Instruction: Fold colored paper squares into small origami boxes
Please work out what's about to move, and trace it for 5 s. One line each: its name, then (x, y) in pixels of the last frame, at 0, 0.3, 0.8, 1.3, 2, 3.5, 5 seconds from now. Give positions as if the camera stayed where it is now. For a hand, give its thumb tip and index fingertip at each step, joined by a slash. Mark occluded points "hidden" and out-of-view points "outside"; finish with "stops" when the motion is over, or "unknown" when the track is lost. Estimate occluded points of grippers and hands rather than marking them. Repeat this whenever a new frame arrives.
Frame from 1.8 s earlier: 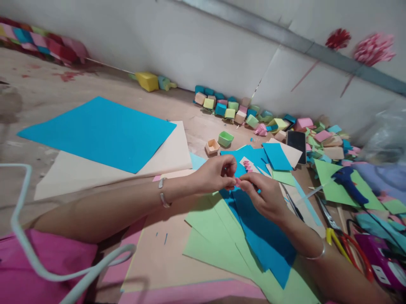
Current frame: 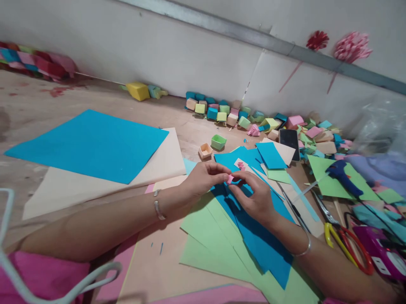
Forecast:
small pink paper square: (230, 179) (232, 178) (230, 181) (230, 177) (230, 184) (228, 187) (242, 207)
left hand: (233, 178)/(231, 176) (234, 178)/(235, 179) (232, 176)/(233, 179) (229, 174)/(231, 177) (232, 186)/(228, 187) (226, 189)/(229, 185) (242, 209)/(237, 213)
right hand: (233, 185)/(231, 179) (234, 182)/(231, 182) (234, 181)/(232, 180) (238, 180)/(234, 178) (235, 183)/(229, 181) (235, 188)/(229, 188) (247, 206)/(244, 210)

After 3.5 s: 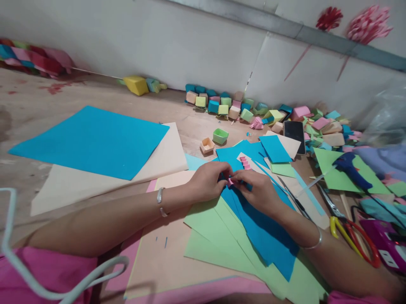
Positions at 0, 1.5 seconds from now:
small pink paper square: (230, 182) (244, 202)
left hand: (228, 183)/(231, 179) (244, 204)/(240, 207)
right hand: (237, 182)/(231, 183) (249, 200)/(247, 204)

